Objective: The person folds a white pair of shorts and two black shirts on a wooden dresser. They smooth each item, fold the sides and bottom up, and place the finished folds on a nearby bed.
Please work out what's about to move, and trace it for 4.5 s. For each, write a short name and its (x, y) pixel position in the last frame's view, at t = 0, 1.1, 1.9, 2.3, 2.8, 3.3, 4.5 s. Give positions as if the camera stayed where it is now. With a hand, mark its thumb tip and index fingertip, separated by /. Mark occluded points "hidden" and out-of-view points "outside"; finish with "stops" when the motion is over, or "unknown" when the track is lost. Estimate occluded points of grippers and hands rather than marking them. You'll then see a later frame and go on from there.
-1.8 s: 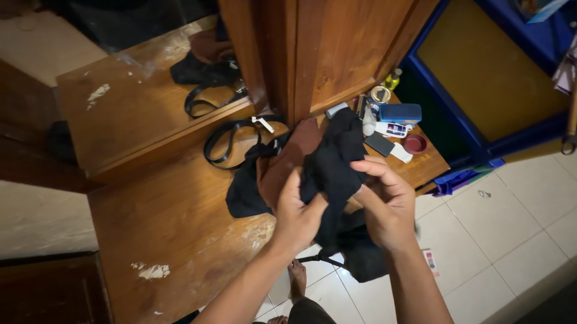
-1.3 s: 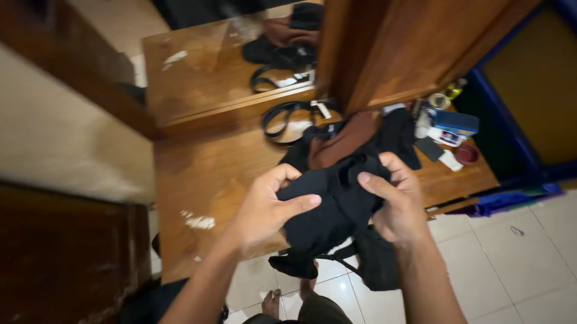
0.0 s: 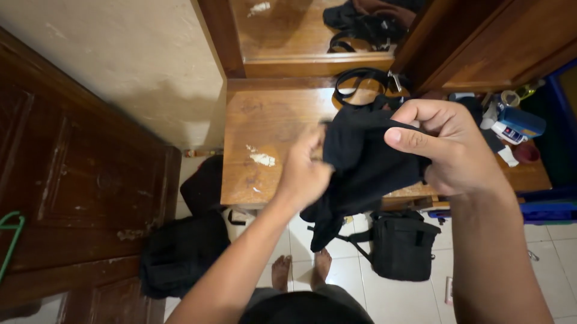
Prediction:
black long-sleeved shirt: (365, 167) (387, 122) (355, 143) (348, 178) (424, 143) (348, 193) (324, 207)
left hand: (332, 154)/(335, 144) (186, 32)/(185, 49) (268, 77)/(270, 71) (352, 166)/(331, 145) (280, 185)/(280, 176) (355, 136)/(344, 145) (341, 178)/(320, 156)
right hand: (391, 136)/(397, 138) (520, 74)/(526, 78) (441, 118)/(453, 109) (331, 150)/(328, 144) outside/(565, 54) (342, 183)/(341, 137) (348, 160)/(342, 161)

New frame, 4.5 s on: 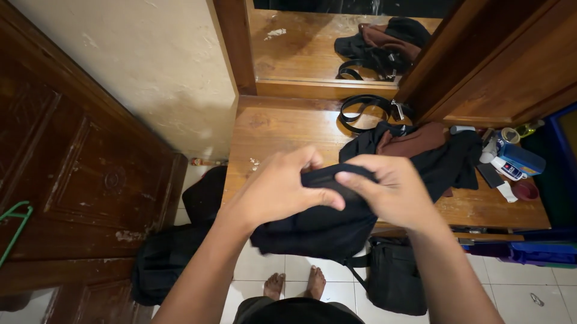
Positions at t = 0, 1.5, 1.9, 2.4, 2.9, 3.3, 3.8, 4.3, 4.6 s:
black long-sleeved shirt: (316, 221) (357, 196) (340, 208) (328, 196) (312, 204) (332, 197) (348, 159) (319, 157) (316, 167)
left hand: (333, 194)/(315, 172) (255, 177)/(247, 172) (237, 187)/(237, 175) (208, 168)/(210, 162) (177, 154)/(179, 150) (183, 154)/(188, 152) (222, 110)/(218, 109) (246, 120)/(234, 120) (238, 129)/(231, 145)
right hand: (342, 178)/(337, 178) (477, 177)/(479, 165) (447, 181)/(441, 187) (468, 204)/(466, 196) (461, 238)/(453, 215) (508, 194)/(498, 191) (469, 133)/(463, 143) (393, 115)/(403, 111) (423, 183)/(449, 172)

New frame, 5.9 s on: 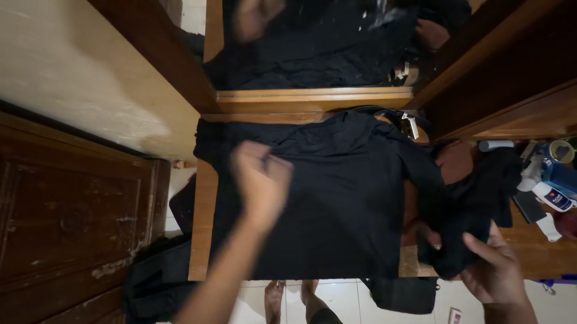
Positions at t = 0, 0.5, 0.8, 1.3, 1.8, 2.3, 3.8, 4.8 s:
black long-sleeved shirt: (311, 198) (312, 203) (314, 208) (314, 200) (296, 203) (295, 200) (263, 203) (264, 190)
left hand: (279, 168)/(263, 156) (387, 208)/(383, 198) (358, 184)/(362, 195) (170, 124)/(191, 129) (220, 156)/(216, 154) (240, 159)/(241, 148) (303, 213)/(292, 214) (156, 118)/(159, 116)
right hand: (463, 236)/(461, 214) (417, 215)/(425, 183) (407, 209)/(401, 185) (400, 145)/(401, 133) (368, 154)/(380, 135) (353, 160)/(354, 140) (307, 152)/(301, 151) (332, 164)/(337, 165)

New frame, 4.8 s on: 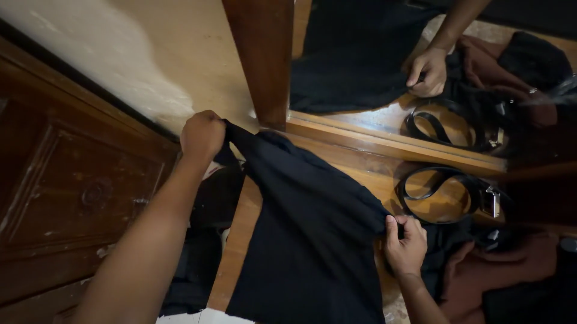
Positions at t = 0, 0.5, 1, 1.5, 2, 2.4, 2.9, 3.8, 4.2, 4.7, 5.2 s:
black long-sleeved shirt: (311, 229) (310, 235) (315, 237) (311, 237) (308, 236) (301, 236) (297, 232) (298, 230) (293, 226) (291, 226) (296, 227)
left hand: (217, 122)/(219, 119) (237, 122)/(231, 121) (302, 226)/(288, 205) outside/(348, 318) (358, 322)/(337, 313) outside (233, 322)/(228, 310) (260, 181)/(261, 183) (253, 160)/(256, 156) (235, 145)/(237, 144) (268, 280)/(255, 278)
right hand: (389, 218)/(394, 220) (400, 213)/(404, 216) (392, 215)/(396, 216) (391, 214)/(394, 211) (390, 212)/(392, 210) (392, 209)/(394, 209) (383, 212)/(389, 209) (347, 200)/(344, 200) (349, 228)/(345, 217) (349, 219)/(351, 206) (347, 216)/(352, 204)

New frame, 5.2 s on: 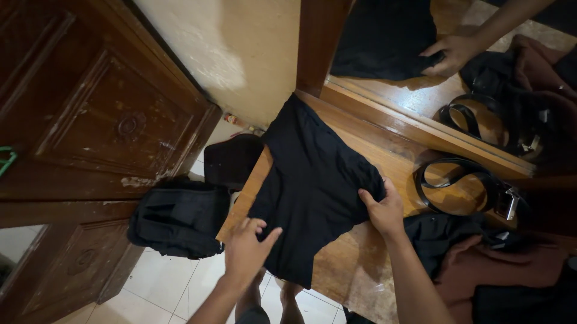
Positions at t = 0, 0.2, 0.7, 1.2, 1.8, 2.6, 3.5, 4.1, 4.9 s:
black long-sleeved shirt: (311, 189) (313, 190) (303, 195) (307, 193) (304, 191) (307, 205) (306, 212) (296, 222) (305, 192)
left hand: (275, 230)/(264, 226) (270, 227)/(264, 229) (238, 263)/(229, 243) (252, 251)/(218, 234) (270, 272)/(261, 266) (291, 285)/(294, 270) outside/(268, 271) (255, 277)/(261, 274) (227, 195)/(231, 197)
right hand: (361, 190)/(368, 181) (364, 186)/(369, 177) (365, 176)/(369, 176) (383, 207)/(389, 206) (362, 171)/(361, 174) (326, 269)/(317, 260) (316, 323)/(316, 285) (313, 319)/(309, 288) (295, 227)/(295, 223)

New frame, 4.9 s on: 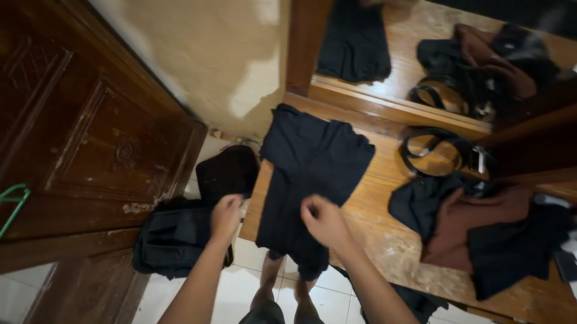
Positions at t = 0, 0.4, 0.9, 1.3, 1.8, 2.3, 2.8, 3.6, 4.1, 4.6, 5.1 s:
black long-sleeved shirt: (308, 184) (308, 184) (311, 168) (304, 161) (297, 162) (317, 174) (309, 179) (307, 176) (307, 179) (306, 184) (333, 158)
left hand: (238, 198)/(240, 200) (260, 156)/(268, 164) (264, 125)/(278, 130) (229, 116)/(240, 107) (241, 89)/(251, 84) (317, 170)/(315, 136) (293, 151)/(297, 144) (266, 132)/(268, 125) (287, 131)/(273, 124) (286, 151)/(285, 139) (312, 104)/(309, 91)
right hand: (307, 212)/(306, 209) (278, 176)/(289, 153) (279, 176)/(290, 154) (279, 177)/(289, 153) (278, 177)/(289, 153) (276, 186)/(286, 162) (358, 162)/(351, 170) (341, 162)/(342, 162) (326, 169)/(336, 152) (336, 162)/(346, 153) (387, 128)/(389, 118)

